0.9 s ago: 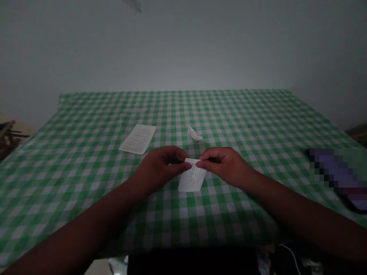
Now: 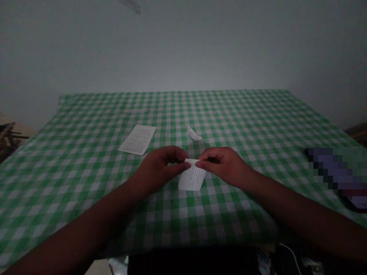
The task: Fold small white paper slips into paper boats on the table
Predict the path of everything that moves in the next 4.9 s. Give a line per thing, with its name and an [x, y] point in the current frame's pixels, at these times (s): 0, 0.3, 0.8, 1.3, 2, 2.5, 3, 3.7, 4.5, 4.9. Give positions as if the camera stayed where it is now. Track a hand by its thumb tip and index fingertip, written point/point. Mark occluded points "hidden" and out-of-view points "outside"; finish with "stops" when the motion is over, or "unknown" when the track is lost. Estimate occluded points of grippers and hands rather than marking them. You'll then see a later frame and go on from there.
small white printed paper slip: [193, 174] [194, 174] [185, 169] [186, 170] [186, 170] [186, 170] [188, 172] [187, 173] stops
left hand: [190, 165]/[185, 161] [188, 161]/[187, 161] [179, 159]/[184, 160] [181, 162]/[190, 160] [182, 162]/[189, 161] [183, 162]/[190, 161] [182, 162]/[189, 162] [178, 165]/[184, 164] [179, 179]/[185, 178] [179, 182]/[186, 181]
right hand: [196, 165]/[197, 167] [195, 164]/[196, 166] [201, 156]/[197, 158] [198, 161]/[192, 159] [201, 179]/[196, 179] [200, 181]/[195, 179] [191, 184]/[189, 176] [192, 184]/[187, 177] [193, 184]/[187, 177] [192, 191]/[186, 177]

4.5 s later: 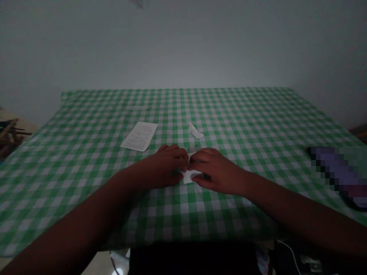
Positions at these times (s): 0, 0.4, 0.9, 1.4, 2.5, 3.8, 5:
small white printed paper slip: [190, 171] [191, 171] [190, 167] [190, 162] [191, 160] [193, 163] [193, 164]
right hand: [194, 180]/[188, 173] [193, 187]/[187, 173] [192, 181]/[189, 174] [192, 181]/[192, 178] [195, 173]/[194, 175] [198, 177]/[197, 180] [196, 178]/[196, 178]

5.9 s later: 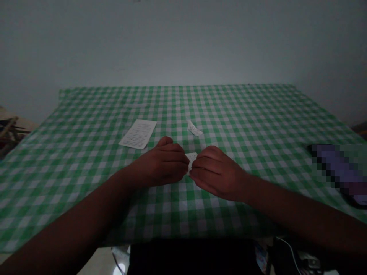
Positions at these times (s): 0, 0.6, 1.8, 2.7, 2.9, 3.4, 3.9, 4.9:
left hand: [186, 172]/[187, 173] [177, 166]/[181, 167] [177, 169]/[177, 173] [175, 174]/[178, 179] [175, 174]/[179, 179] [175, 175]/[180, 179] [176, 176]/[182, 179] [183, 169]/[186, 159]
right hand: [194, 176]/[194, 177] [192, 182]/[188, 179] [191, 183]/[183, 174] [193, 181]/[183, 174] [193, 181]/[184, 174] [193, 181]/[183, 173] [193, 182]/[184, 172] [197, 176]/[185, 171]

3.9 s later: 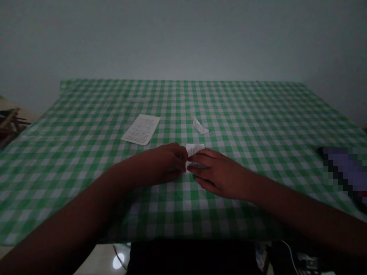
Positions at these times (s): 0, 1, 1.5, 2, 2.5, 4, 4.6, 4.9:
left hand: [179, 174]/[185, 177] [186, 167]/[189, 156] [187, 168]/[189, 155] [187, 168]/[189, 156] [187, 163]/[188, 155] [191, 166]/[188, 156] [192, 170]/[191, 157] [191, 169]/[190, 157]
right hand: [197, 181]/[187, 170] [201, 175]/[189, 169] [204, 153]/[198, 154] [207, 169]/[198, 154] [205, 153]/[200, 156] [206, 169]/[200, 157] [207, 154]/[209, 152] [208, 146]/[211, 148]

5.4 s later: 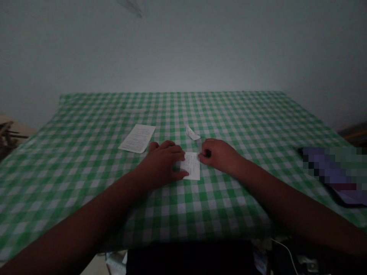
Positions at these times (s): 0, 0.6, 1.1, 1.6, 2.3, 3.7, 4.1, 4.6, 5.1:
left hand: [186, 175]/[185, 162] [186, 175]/[186, 162] [186, 175]/[185, 162] [187, 175]/[186, 161] [186, 175]/[185, 162] [184, 167]/[181, 163] [185, 167]/[177, 167] [185, 167]/[185, 168] [189, 173]/[187, 170]
right hand: [200, 157]/[206, 158] [200, 166]/[206, 165] [201, 151]/[207, 154] [201, 168]/[207, 168] [200, 174]/[206, 173] [205, 161]/[204, 160] [203, 162]/[202, 161] [205, 177]/[210, 171] [201, 173]/[208, 169]

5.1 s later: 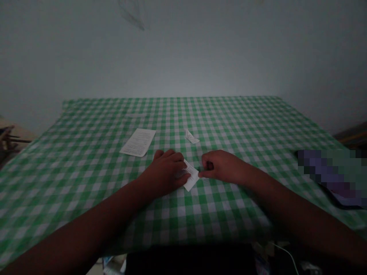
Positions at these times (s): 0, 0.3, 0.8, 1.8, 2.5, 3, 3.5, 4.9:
left hand: [189, 177]/[186, 173] [192, 185]/[187, 173] [188, 173]/[188, 169] [197, 187]/[191, 180] [176, 168]/[180, 167] [182, 176]/[180, 168] stops
right hand: [201, 176]/[207, 172] [199, 171]/[203, 168] [207, 170]/[208, 171] [201, 172]/[197, 172] [200, 180]/[189, 180] [196, 183]/[187, 181] [193, 184]/[182, 175] [190, 169]/[194, 167]

